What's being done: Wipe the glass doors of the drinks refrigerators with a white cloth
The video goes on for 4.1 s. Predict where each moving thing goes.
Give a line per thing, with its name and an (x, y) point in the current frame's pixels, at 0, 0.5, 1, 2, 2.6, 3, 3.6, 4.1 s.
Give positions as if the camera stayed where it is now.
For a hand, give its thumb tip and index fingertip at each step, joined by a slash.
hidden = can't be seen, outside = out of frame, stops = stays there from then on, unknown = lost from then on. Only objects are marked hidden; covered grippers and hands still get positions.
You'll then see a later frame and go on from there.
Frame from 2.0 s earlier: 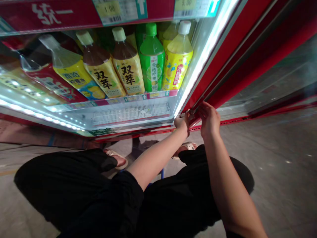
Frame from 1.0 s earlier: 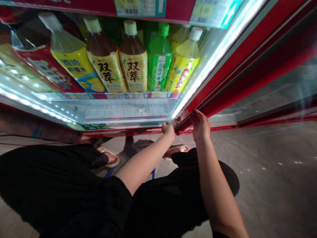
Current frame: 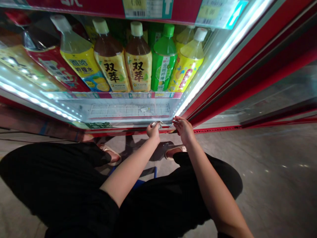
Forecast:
crumpled white cloth: (157, 124) (158, 124) (157, 122) (149, 120) (146, 121) (146, 123) stops
left hand: (159, 121)/(155, 124) (161, 122)/(156, 123) (159, 120)/(155, 122) (150, 118)/(145, 120) (147, 118)/(142, 120) (147, 120)/(142, 121) stops
right hand: (178, 120)/(177, 118) (176, 120)/(176, 117) (175, 120)/(173, 118) (170, 121)/(168, 118) (168, 121)/(167, 119) stops

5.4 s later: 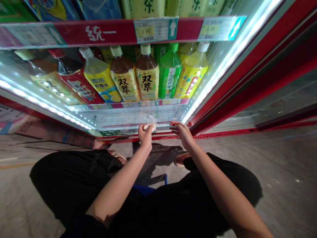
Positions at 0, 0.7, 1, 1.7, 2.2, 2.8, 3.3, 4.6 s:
crumpled white cloth: (151, 126) (151, 128) (151, 126) (150, 132) (149, 128) (148, 123) (143, 125) (132, 129)
left hand: (152, 124)/(147, 125) (152, 125)/(147, 127) (152, 125)/(147, 125) (151, 129)/(147, 131) (151, 125)/(146, 127) (149, 121)/(144, 122) (144, 123)/(139, 124) (133, 126)/(129, 128)
right hand: (174, 125)/(172, 123) (175, 125)/(173, 123) (174, 124)/(172, 123) (174, 125)/(172, 123) (175, 124)/(173, 122) (173, 122)/(171, 121) (167, 122)/(164, 123) (152, 125)/(148, 127)

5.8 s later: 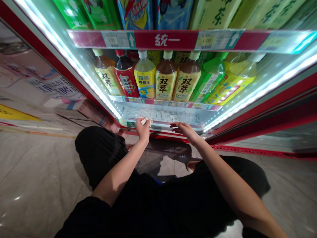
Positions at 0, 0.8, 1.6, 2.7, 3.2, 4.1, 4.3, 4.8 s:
crumpled white cloth: (147, 122) (147, 123) (150, 123) (147, 123) (141, 121) (136, 118) (138, 120) (129, 121)
left hand: (149, 120)/(144, 120) (150, 121)/(145, 121) (152, 122)/(148, 122) (148, 121)/(144, 121) (143, 119)/(139, 119) (137, 117)/(137, 117) (133, 115)/(133, 116) (107, 109)/(109, 110)
right hand: (175, 125)/(171, 125) (173, 125)/(170, 126) (173, 126)/(170, 127) (173, 125)/(171, 126) (172, 126)/(171, 126) (133, 119)/(136, 118) (137, 119)/(140, 120) (132, 118)/(132, 118)

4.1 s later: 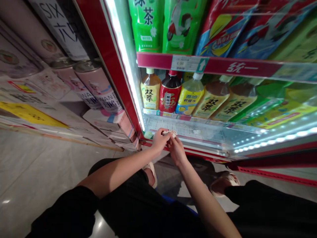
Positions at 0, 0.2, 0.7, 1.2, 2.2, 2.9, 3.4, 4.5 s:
crumpled white cloth: (170, 134) (170, 135) (155, 135) (153, 136) (169, 142) (179, 141) (186, 142) hidden
left hand: (172, 133)/(170, 133) (168, 131)/(168, 132) (143, 123)/(143, 124) (143, 126)/(142, 128) (151, 137)/(153, 134) (158, 139)/(159, 138) (168, 139)/(169, 138) (180, 142)/(181, 142)
right hand: (169, 135)/(169, 134) (170, 135)/(172, 136) (160, 131)/(158, 132) (157, 131)/(156, 131) (172, 134)/(171, 136) (181, 136)/(181, 137) (190, 138)/(190, 139) unknown

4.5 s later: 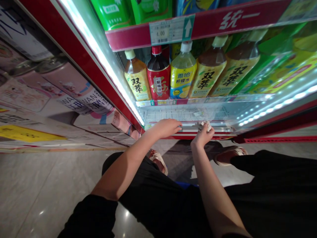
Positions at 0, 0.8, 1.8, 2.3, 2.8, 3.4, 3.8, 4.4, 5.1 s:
crumpled white cloth: hidden (196, 130) (190, 129) (203, 128) (203, 128) (200, 129) (198, 129) (202, 128) (197, 130)
left hand: (181, 128)/(182, 128) (180, 130)/(181, 130) (180, 131)/(180, 131) (179, 131)/(179, 130) (178, 131)/(178, 131) stops

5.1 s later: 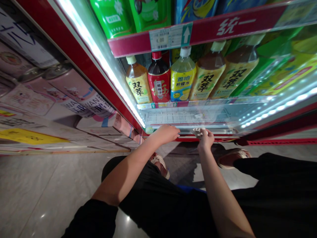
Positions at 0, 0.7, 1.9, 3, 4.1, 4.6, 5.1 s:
crumpled white cloth: (198, 132) (197, 133) (190, 134) (194, 134) (195, 134) (194, 133) hidden
right hand: (202, 127)/(203, 129) (200, 128)/(203, 131) (193, 129)/(195, 131) (198, 130)/(199, 132) stops

